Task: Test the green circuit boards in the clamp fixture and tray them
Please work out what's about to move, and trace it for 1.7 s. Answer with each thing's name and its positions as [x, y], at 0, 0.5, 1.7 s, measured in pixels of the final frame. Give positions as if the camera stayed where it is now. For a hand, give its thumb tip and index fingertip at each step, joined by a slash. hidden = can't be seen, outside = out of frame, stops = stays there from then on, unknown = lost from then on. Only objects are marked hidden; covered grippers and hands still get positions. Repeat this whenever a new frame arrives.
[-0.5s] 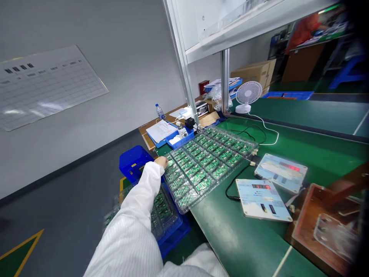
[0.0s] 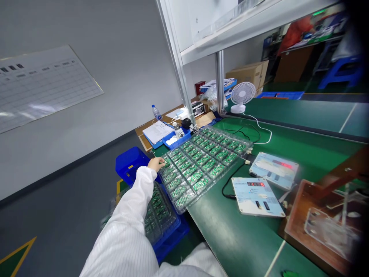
bunch of green circuit boards: [164, 162] [277, 255] outside
left hand: [166, 162]/[164, 162] [260, 250]/[263, 242] [286, 261]/[289, 261]

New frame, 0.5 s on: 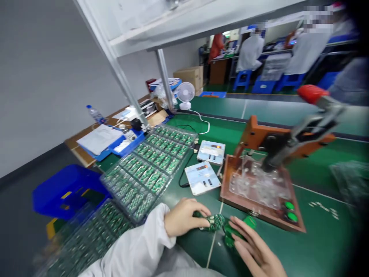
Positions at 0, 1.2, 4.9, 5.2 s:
bunch of green circuit boards: [212, 222] [234, 231] stops
left hand: [208, 222]/[210, 214] [225, 219]/[226, 218] [251, 274]/[239, 266] [237, 268]/[227, 252]

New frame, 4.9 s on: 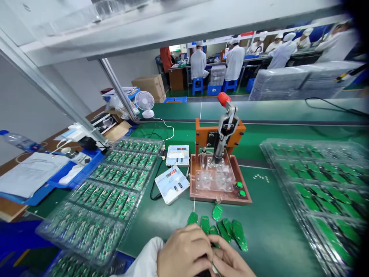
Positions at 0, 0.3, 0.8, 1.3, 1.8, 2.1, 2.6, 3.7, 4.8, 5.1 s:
toggle clamp lever with red handle: [223, 99] [223, 99] [223, 99] [223, 99] [223, 99] [223, 99] [223, 99] [223, 99] [233, 87] [242, 142]
green oval circuit board: hidden [211, 254] [214, 248] [231, 183] [222, 180] stops
green oval circuit board: hidden hidden hidden [198, 237] [199, 203] [206, 180] stops
left hand: [220, 262]/[211, 260] [211, 262]/[201, 251] [208, 260]/[195, 258] [199, 245]/[202, 244] [197, 198]/[199, 195] [204, 177]/[207, 171] [205, 176]/[207, 172] [205, 177]/[206, 172] [216, 226]/[221, 222] [216, 226]/[221, 222]
right hand: [213, 257]/[201, 243] [211, 253]/[199, 238] [215, 249]/[204, 236] [232, 182]/[230, 177] [223, 178]/[219, 171] [223, 177]/[220, 169] [223, 177]/[218, 171] [220, 176]/[217, 173] [231, 57]/[215, 71] [252, 147]/[241, 113]

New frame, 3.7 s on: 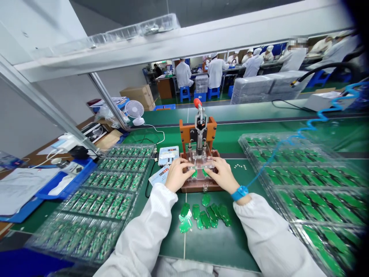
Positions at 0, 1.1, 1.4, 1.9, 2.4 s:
toggle clamp lever with red handle: [197, 103] [200, 95] [203, 129] [202, 142] [204, 149]
left hand: [193, 170]/[194, 166] [203, 207]/[207, 203] [204, 207]/[207, 204] [206, 204]/[208, 203] unknown
right hand: [205, 167]/[203, 166] [193, 77]/[187, 85] [207, 130]/[194, 109] [204, 160]/[198, 148] [204, 161]/[202, 148]

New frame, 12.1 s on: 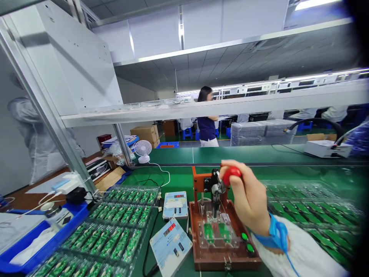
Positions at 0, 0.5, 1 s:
toggle clamp lever with red handle: [231, 176] [210, 152] [210, 151]
right hand: [229, 175]/[220, 164] [206, 144]/[205, 154] [240, 210]/[236, 208]

